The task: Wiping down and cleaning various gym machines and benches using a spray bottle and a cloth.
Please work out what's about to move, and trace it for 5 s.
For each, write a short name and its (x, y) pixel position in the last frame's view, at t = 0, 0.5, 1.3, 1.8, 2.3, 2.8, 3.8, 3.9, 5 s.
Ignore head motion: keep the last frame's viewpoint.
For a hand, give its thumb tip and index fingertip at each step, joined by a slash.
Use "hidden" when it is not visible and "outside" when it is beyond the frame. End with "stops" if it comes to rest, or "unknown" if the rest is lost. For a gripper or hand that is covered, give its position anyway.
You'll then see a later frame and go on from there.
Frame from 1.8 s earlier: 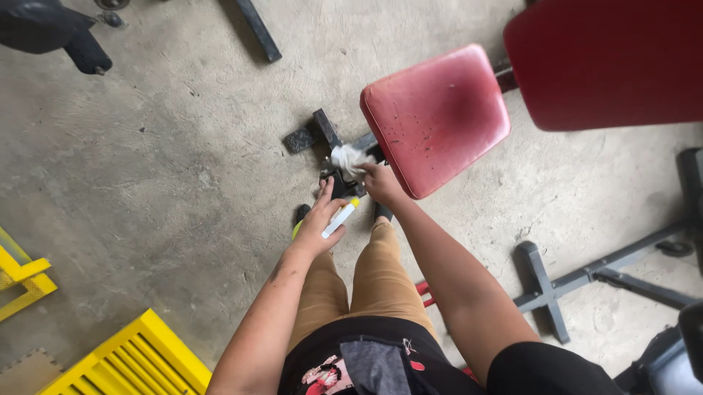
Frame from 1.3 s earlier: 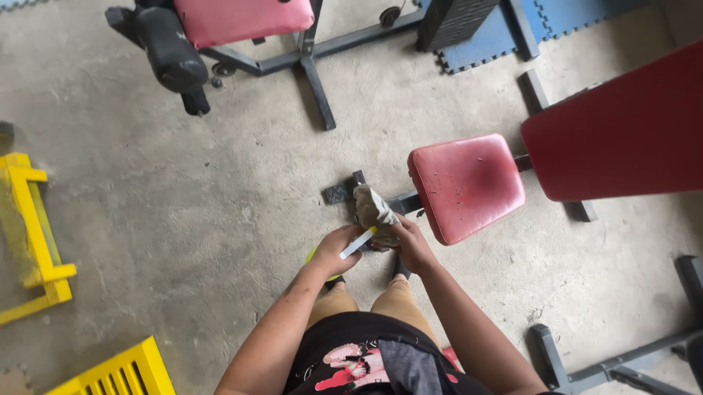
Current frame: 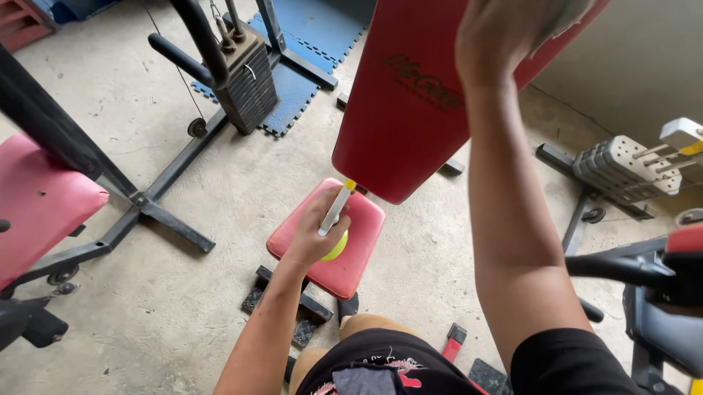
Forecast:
yellow spray bottle with white trigger head: (334, 223) (340, 216) (333, 225) (339, 217) (370, 195) (374, 214) (393, 198) (396, 196) (365, 204)
dirty grey-white cleaning cloth: (558, 15) (389, 118) (368, 99) (379, 164) (500, 35) (560, 54) (487, 125) (510, 102) outside
left hand: (346, 216)/(350, 191) (352, 213)/(352, 189) (340, 224)/(337, 199) (347, 216)/(345, 193) (380, 196)/(384, 170) (381, 211)/(390, 190) (402, 196)/(409, 174) (405, 194)/(413, 171) (374, 200)/(374, 176)
right hand: (485, 6)/outside (385, 140)/(372, 117) (346, 108)/(352, 92) (370, 175)/(355, 155) (468, 42)/(482, 5) (544, 67)/(587, 56) (510, 112)/(500, 98) (525, 91)/(519, 80) outside

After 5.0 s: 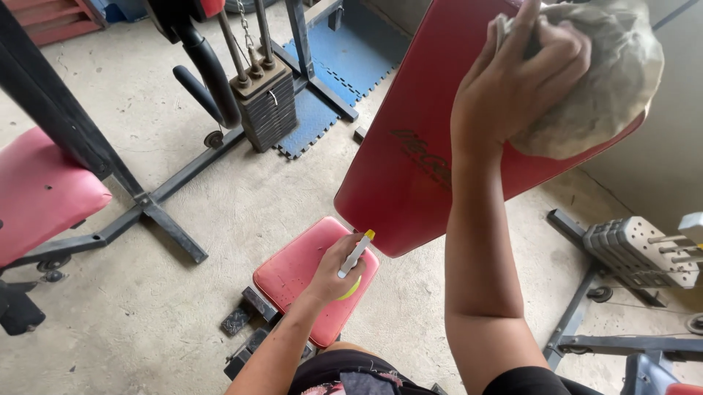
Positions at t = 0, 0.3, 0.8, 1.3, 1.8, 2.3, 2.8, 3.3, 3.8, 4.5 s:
yellow spray bottle with white trigger head: (353, 263) (337, 274) (289, 317) outside outside outside outside outside outside outside
dirty grey-white cleaning cloth: (593, 79) (556, 36) (403, 176) (222, 350) outside outside outside outside outside outside
left hand: (363, 261)/(367, 235) (346, 272)/(348, 246) (302, 314)/(297, 283) outside/(218, 382) outside outside outside outside outside outside
right hand: (495, 17)/outside (474, 12)/outside (385, 176)/(386, 164) (235, 311)/(211, 307) outside outside outside outside outside outside

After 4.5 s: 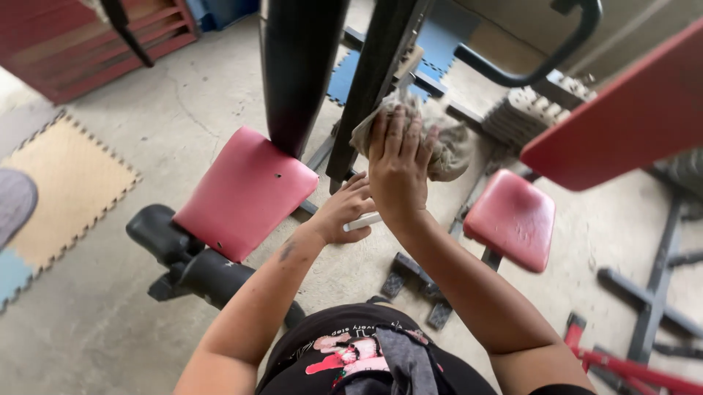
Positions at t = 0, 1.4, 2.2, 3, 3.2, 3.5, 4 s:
yellow spray bottle with white trigger head: (359, 224) (341, 231) (357, 228) (363, 223) (363, 224) (356, 234) (344, 249)
dirty grey-white cleaning cloth: (423, 137) (394, 146) (394, 152) (394, 136) (395, 140) (385, 196) (359, 180)
left hand: (368, 228)/(383, 209) (356, 235)/(368, 219) (361, 235)/(376, 220) (368, 231)/(386, 214) (373, 231)/(389, 214) (374, 228)/(380, 215) (354, 250)/(363, 230)
right hand: (385, 146)/(391, 114) (393, 130)/(399, 130) (384, 161)/(403, 146) (387, 145)/(405, 131) (403, 139)/(405, 131) (384, 204)/(376, 195) (363, 190)/(379, 153)

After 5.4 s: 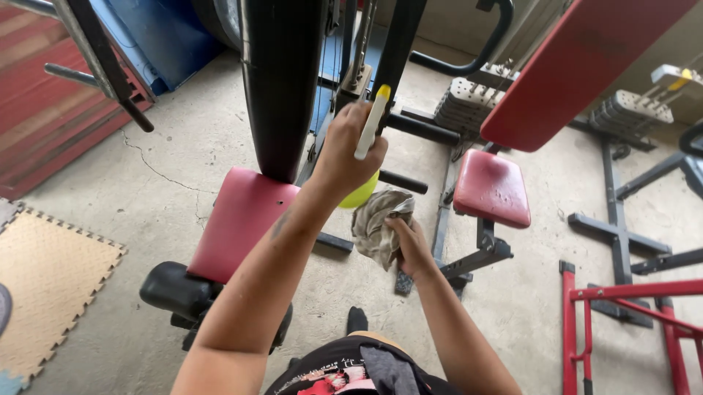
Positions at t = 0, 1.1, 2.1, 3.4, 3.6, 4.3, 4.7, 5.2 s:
yellow spray bottle with white trigger head: (365, 148) (356, 186) (357, 187) (343, 224) (339, 231) (305, 268) (298, 286) (245, 292)
dirty grey-white cleaning cloth: (380, 225) outside hidden (469, 4) (445, 27) (336, 235) (330, 254) (316, 262)
left hand: (375, 136)/(377, 112) (367, 177)/(373, 160) (365, 186)/(371, 174) (351, 225)/(357, 209) (348, 229)/(356, 215) (315, 267)/(309, 248) (307, 280)/(293, 268) (251, 279)/(239, 274)
right hand: (389, 220)/(383, 215) outside outside (383, 1)/outside (359, 49)/(379, 16) (339, 213)/(329, 224) (338, 241)/(325, 242) (327, 253)/(314, 247)

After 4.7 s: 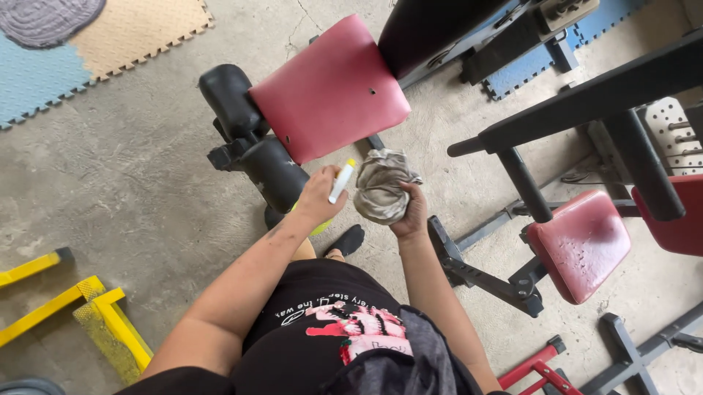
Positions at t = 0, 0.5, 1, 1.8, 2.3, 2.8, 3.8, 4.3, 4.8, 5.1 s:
yellow spray bottle with white trigger head: (334, 192) (286, 159) (238, 149) (262, 108) (272, 114) (273, 114) (268, 126) (266, 134) (272, 133) (276, 133)
dirty grey-white cleaning cloth: (384, 187) (365, 183) (308, 164) (328, 104) (374, 37) (262, 105) (307, 137) (355, 125) (369, 124) (410, 98)
left hand: (346, 194)/(342, 173) (298, 151)/(292, 138) (248, 152)/(253, 130) (271, 105)/(266, 91) (282, 112)/(276, 97) (280, 113)/(276, 97) (278, 130)/(281, 112) (275, 135)/(279, 119) (280, 135)/(285, 118) (283, 136)/(288, 119)
right hand: (401, 182)/(389, 171) (382, 184)/(375, 168) (320, 164)/(310, 153) (309, 123)/(321, 97) (367, 58)/(366, 33) (271, 117)/(250, 108) (321, 156)/(304, 144) (336, 146)/(353, 122) (374, 145)/(365, 129) (397, 115)/(408, 91)

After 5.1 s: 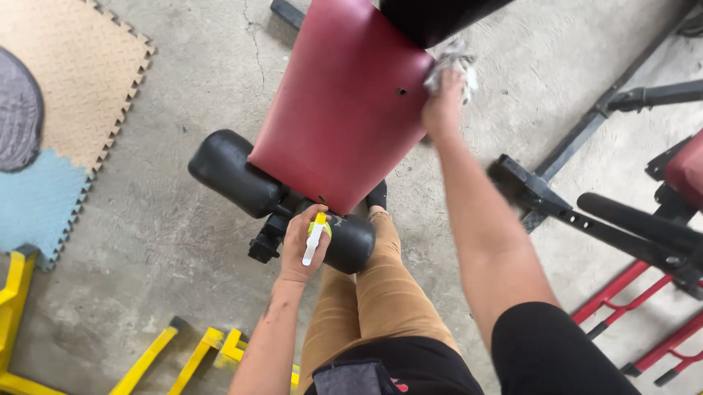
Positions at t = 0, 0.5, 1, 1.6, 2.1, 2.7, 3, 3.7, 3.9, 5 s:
yellow spray bottle with white trigger head: (315, 236) (321, 236) (309, 251) (263, 328) (266, 339) (270, 344) (271, 336) (282, 309) (268, 304) (104, 291)
dirty grey-white cleaning cloth: (453, 71) (328, 143) (318, 117) (377, 208) (354, 248) (288, 225) (255, 219) (472, 229) (400, 226) (240, 230)
left hand: (324, 231)/(320, 212) (329, 233)/(319, 209) (320, 244)/(307, 226) (267, 316)/(257, 301) (273, 332)/(267, 315) (276, 333)/(269, 316) (275, 327)/(266, 309) (290, 303)/(286, 282) (275, 299)/(274, 280) (112, 296)/(114, 270)
right hand: (442, 104)/(446, 61) (352, 152)/(328, 144) (338, 150)/(311, 126) (390, 228)/(386, 207) (376, 277)/(344, 261) (304, 224)/(297, 215) (289, 240)/(254, 229) (474, 250)/(470, 237) (400, 241)/(405, 227) (251, 233)/(253, 220)

